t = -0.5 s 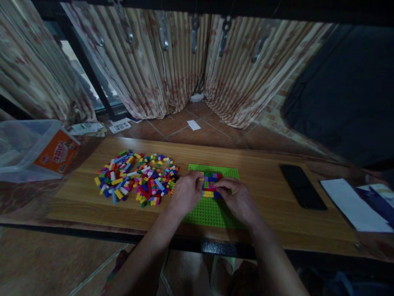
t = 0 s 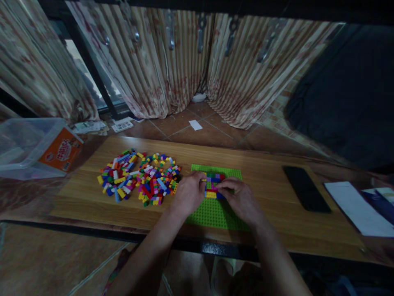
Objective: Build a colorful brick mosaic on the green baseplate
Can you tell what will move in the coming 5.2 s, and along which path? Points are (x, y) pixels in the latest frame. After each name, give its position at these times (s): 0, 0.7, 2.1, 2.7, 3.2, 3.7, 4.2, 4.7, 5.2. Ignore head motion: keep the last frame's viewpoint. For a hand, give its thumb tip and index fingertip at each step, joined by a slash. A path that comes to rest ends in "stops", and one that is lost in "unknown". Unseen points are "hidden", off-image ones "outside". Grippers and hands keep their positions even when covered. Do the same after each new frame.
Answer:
small pink brick: (214, 186) (218, 185) hidden hidden hidden hidden hidden hidden (228, 194)
square yellow brick: (204, 179) (205, 176) (212, 183) stops
left hand: (203, 182)/(208, 181) (210, 184)/(204, 170) (197, 168)/(197, 163) (200, 173)/(201, 168) (208, 181)/(208, 175) (183, 226)/(190, 207) (191, 209)/(192, 190) (166, 205)/(171, 188) (150, 206)/(120, 180)
right hand: (218, 188)/(214, 190) (223, 186)/(223, 183) (219, 181)/(220, 168) (199, 192)/(204, 174) (202, 191)/(202, 174) (208, 202)/(216, 180) (208, 199)/(216, 180) (190, 192)/(196, 173) (156, 163)/(162, 155)

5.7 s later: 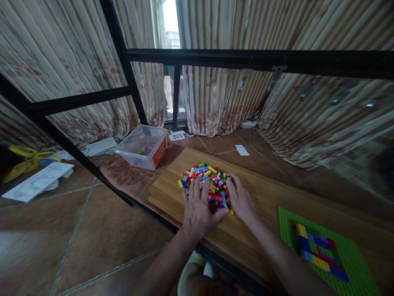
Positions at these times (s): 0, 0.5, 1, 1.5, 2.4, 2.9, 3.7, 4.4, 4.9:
pile of colorful bricks: (207, 187) (211, 192) (211, 194) (208, 193) (209, 189) stops
long yellow brick: hidden hidden hidden hidden (328, 216) (332, 237) (315, 230) stops
left hand: (224, 208)/(208, 180) (201, 164)/(202, 160) (207, 165)/(211, 167) (190, 162)/(193, 161) (255, 199)/(254, 194) (309, 230)/(307, 215) (326, 230)/(331, 226) (325, 229)/(329, 233) (327, 229)/(328, 235)
right hand: (228, 180)/(228, 172) (212, 164)/(208, 163) (212, 172)/(205, 170) (210, 176)/(206, 178) (333, 221)/(335, 217) (358, 248)/(347, 239) (342, 243)/(329, 232) (341, 236)/(327, 229) (341, 237)/(328, 231)

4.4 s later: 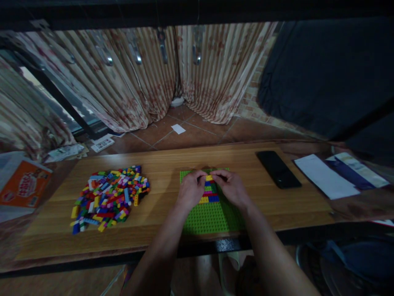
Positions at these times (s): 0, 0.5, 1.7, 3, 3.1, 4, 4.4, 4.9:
left hand: (204, 177)/(209, 177) (205, 176)/(209, 179) (202, 173)/(205, 167) (202, 175)/(207, 172) (200, 174)/(207, 170) (189, 173)/(192, 166) (109, 178)/(110, 169) (105, 178)/(103, 173)
right hand: (213, 176)/(209, 175) (213, 177)/(209, 176) (221, 171)/(215, 170) (202, 190)/(203, 176) (200, 190)/(201, 175) (194, 193)/(203, 176) (194, 186)/(204, 175) (199, 178)/(205, 171)

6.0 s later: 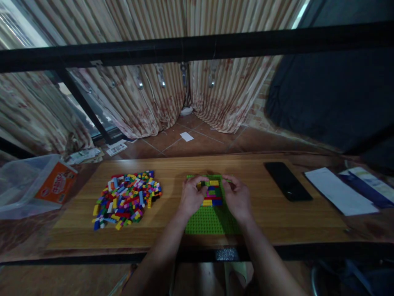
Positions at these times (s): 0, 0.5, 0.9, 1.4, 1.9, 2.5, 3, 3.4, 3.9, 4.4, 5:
left hand: (206, 187)/(210, 181) (207, 188)/(209, 184) (209, 188)/(210, 185) (209, 188)/(212, 185) (209, 186)/(212, 180) (210, 186)/(213, 183) (210, 187)/(213, 183) (192, 181)/(195, 174) (194, 184)/(196, 181) (158, 175)/(162, 171) (139, 183)/(144, 174)
right hand: (224, 180)/(221, 178) (221, 181)/(218, 180) (219, 183)/(216, 181) (219, 183)/(215, 180) (219, 184)/(215, 180) (219, 184)/(214, 181) (218, 184)/(215, 180) (226, 181)/(224, 178) (212, 184)/(214, 181) (211, 186)/(213, 182) (209, 186)/(211, 181)

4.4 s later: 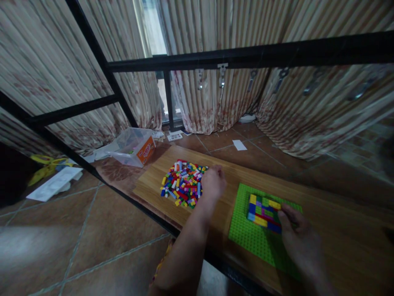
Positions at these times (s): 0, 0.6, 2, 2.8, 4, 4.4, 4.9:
tiny yellow brick: hidden hidden hidden (225, 174) (254, 183) (201, 164) hidden
left hand: (221, 173)/(223, 170) (199, 172)/(204, 165) (201, 173)/(203, 172) (228, 175)/(227, 174) (258, 184)/(250, 182) (201, 162)/(201, 161) (197, 161)/(196, 162)
right hand: (281, 212)/(280, 207) (279, 211)/(277, 206) (278, 211)/(275, 205) (285, 208)/(282, 203) (273, 204)/(268, 201) (223, 200)/(217, 199) (215, 198)/(210, 193)

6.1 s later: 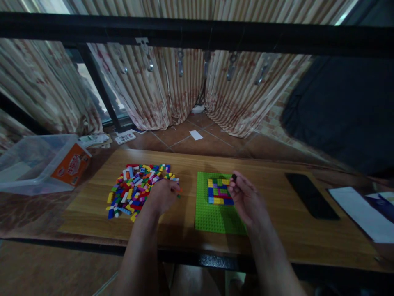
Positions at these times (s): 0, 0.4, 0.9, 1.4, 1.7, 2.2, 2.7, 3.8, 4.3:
small black brick: (234, 177) (243, 181) (243, 182) (237, 185) (237, 185) (233, 184) (225, 185) (225, 185) hidden
left hand: (172, 192)/(181, 192) (174, 191)/(180, 192) (188, 183)/(191, 185) (189, 183)/(193, 185) (189, 183)/(192, 185) (188, 184)/(191, 186) (186, 183)/(190, 186) (182, 185)/(187, 187) (180, 186)/(184, 186)
right hand: (236, 178)/(235, 173) (245, 181)/(244, 178) (245, 181)/(242, 182) (239, 181)/(239, 184) (244, 180)/(238, 181) (233, 185)/(231, 183) (227, 185)/(224, 185) (227, 181)/(230, 177) (224, 182)/(225, 180)

